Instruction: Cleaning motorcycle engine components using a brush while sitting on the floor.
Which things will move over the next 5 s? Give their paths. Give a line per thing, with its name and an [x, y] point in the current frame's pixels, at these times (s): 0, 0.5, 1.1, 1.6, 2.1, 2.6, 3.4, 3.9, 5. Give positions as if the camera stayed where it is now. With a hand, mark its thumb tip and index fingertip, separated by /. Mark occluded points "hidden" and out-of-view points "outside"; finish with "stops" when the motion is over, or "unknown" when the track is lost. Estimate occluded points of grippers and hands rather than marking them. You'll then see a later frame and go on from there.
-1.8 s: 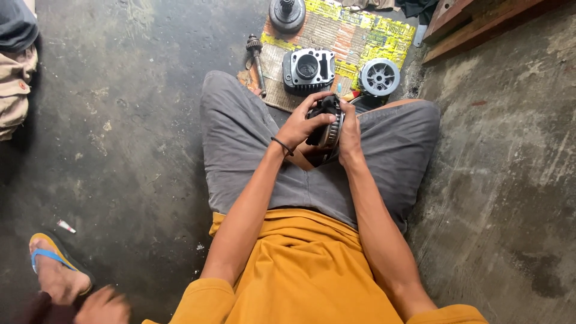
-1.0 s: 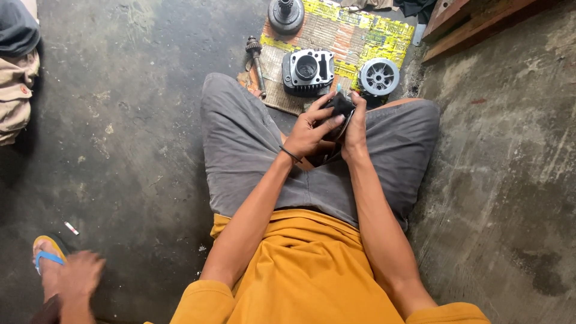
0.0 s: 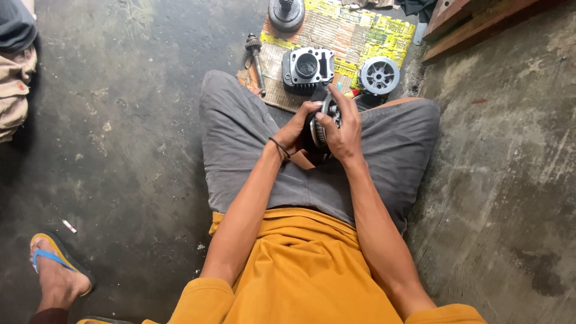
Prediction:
black cloth rag: [314, 110] [314, 107] [317, 109] [318, 111] [320, 105] [316, 101] [302, 100] [302, 105] [305, 112]
left hand: [320, 99]/[328, 109] [329, 111]/[321, 85] [335, 124]/[326, 87] [335, 130]/[329, 88] [334, 118]/[328, 85] [329, 108]/[323, 86] [310, 94]/[309, 90] [308, 96]/[310, 98] [317, 101]/[314, 101]
right hand: [313, 114]/[328, 84] [334, 96]/[329, 97] [332, 97]/[323, 102] [334, 101]/[330, 109] [337, 97]/[333, 92] [323, 104]/[328, 87] [300, 148]/[318, 91] [298, 148]/[314, 88] [308, 150]/[315, 93]

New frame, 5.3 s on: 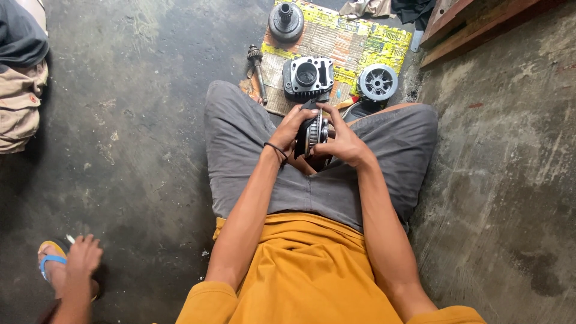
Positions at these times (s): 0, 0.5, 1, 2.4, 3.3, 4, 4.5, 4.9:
round metal clutch assembly: [317, 131] [315, 131] [315, 130] [343, 107] [342, 109] [330, 107] [335, 107] [343, 100]
black cloth rag: [305, 120] [305, 121] [302, 130] [321, 120] [323, 112] [307, 128] [320, 127] [325, 116]
left hand: [316, 110]/[314, 108] [315, 110]/[314, 108] [316, 104]/[316, 105] [326, 117]/[325, 103] [329, 116]/[326, 104] [318, 105]/[316, 97] [318, 91]/[322, 97] [318, 105]/[321, 114]
right hand: [315, 151]/[317, 103] [312, 148]/[321, 105] [309, 150]/[318, 102] [344, 101]/[360, 88] [354, 99]/[352, 96] [308, 128]/[344, 88] [334, 111]/[342, 88] [340, 93]/[351, 84]

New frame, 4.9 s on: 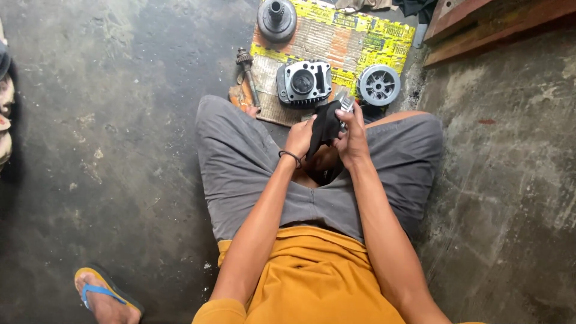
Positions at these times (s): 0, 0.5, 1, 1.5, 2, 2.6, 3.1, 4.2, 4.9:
round metal clutch assembly: [342, 112] [326, 115] [344, 124] [377, 63] [373, 82] [374, 81] [374, 79] [389, 38] [378, 76]
black cloth rag: [324, 128] [303, 120] [303, 124] [321, 135] [338, 145] [340, 144] [338, 143] [335, 144] [338, 139]
silver spoked clutch plate: [379, 86] [379, 86] [379, 86] [379, 86] hidden hidden hidden [382, 36] [387, 47]
left hand: [316, 117]/[319, 125] [313, 113]/[327, 119] [285, 106]/[313, 103] [325, 142]/[324, 143] [340, 155]/[331, 138] [341, 156]/[331, 137] [341, 156]/[330, 139] [339, 161]/[328, 140] [339, 155]/[330, 136]
right hand: [339, 110]/[351, 97] [306, 135]/[344, 90] [320, 144]/[364, 95] [356, 79]/[402, 40] [353, 93]/[389, 66] [354, 92]/[388, 66] [351, 91]/[389, 66] [367, 52]/[401, 27] [356, 77]/[395, 70]

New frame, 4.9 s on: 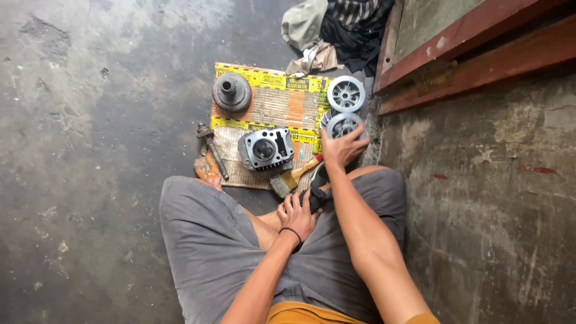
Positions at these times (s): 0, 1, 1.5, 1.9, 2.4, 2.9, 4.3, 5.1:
round metal clutch assembly: [345, 129] [349, 153] stops
black cloth rag: [316, 198] [289, 231] [289, 231] [289, 231] [289, 231] [289, 231] hidden hidden
steel gear shaft: [214, 151] [214, 151] [214, 151] [214, 151] [214, 151] [214, 151] [217, 153] [264, 241]
paintbrush with red-tipped handle: [296, 175] [296, 175] [296, 175] [296, 175] [296, 175] hidden [306, 197] [317, 225]
left hand: [321, 210]/[309, 191] [316, 203]/[274, 169] outside/[300, 312] [375, 307]/[411, 309] [280, 220]/[297, 205] [261, 189]/[263, 187] [227, 159]/[225, 157] [265, 224]/[273, 231]
right hand: [324, 130]/[360, 122] [342, 138]/[375, 126] [268, 217]/[321, 202] [161, 259]/[147, 229] [284, 221]/[266, 217] [290, 161]/[279, 142] [298, 201]/[299, 195] [320, 214]/[326, 203]

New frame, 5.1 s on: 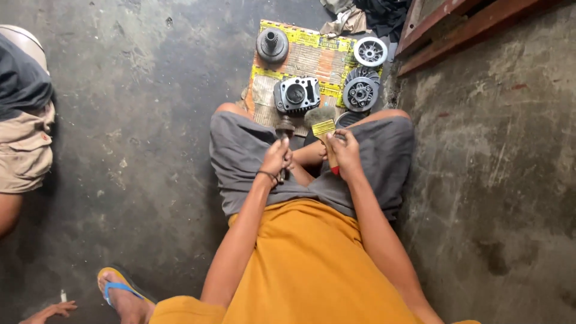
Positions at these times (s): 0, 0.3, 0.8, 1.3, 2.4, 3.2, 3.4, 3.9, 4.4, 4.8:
steel gear shaft: [284, 151] [277, 151] [281, 153] [279, 152] [272, 156] stops
paintbrush with red-tipped handle: [327, 140] [336, 138] [328, 139] [326, 138] [325, 129] [326, 134] [327, 133] [331, 132] stops
left hand: [285, 138]/[291, 146] [269, 130]/[286, 138] [274, 132]/[288, 139] [270, 132]/[276, 136] [260, 125]/[270, 133] [264, 126]/[273, 140] [263, 127]/[274, 138] [259, 127]/[271, 137] stops
right hand: [329, 135]/[335, 130] [337, 139]/[343, 132] [331, 145]/[332, 133] [335, 148]/[334, 137] [345, 138]/[343, 131] [347, 139]/[343, 137] [348, 140]/[344, 137] [352, 139]/[347, 135] stops

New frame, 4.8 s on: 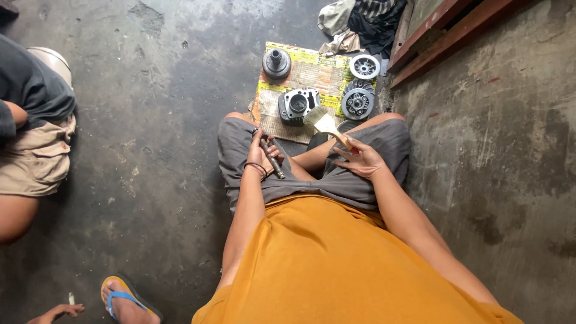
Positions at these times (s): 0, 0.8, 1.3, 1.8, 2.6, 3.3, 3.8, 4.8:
steel gear shaft: [271, 157] [275, 155] [281, 148] [288, 147] [283, 137] [278, 131] [290, 139] [283, 135]
paintbrush with red-tipped handle: [329, 128] [320, 130] [311, 123] [312, 119] [306, 115] [307, 128] [315, 129] [314, 137]
left hand: [258, 128]/[271, 137] [264, 125]/[276, 132] [262, 122]/[281, 127] [270, 115]/[281, 124] [259, 115]/[280, 117] [257, 115]/[276, 114] [272, 117]/[283, 116] [283, 126]/[277, 124]
right hand: [349, 139]/[346, 135] [340, 139]/[334, 136] [327, 133]/[329, 127] [338, 131]/[338, 125] [322, 131]/[321, 116] [295, 132]/[301, 122] [303, 134]/[307, 118] [301, 138]/[304, 124]

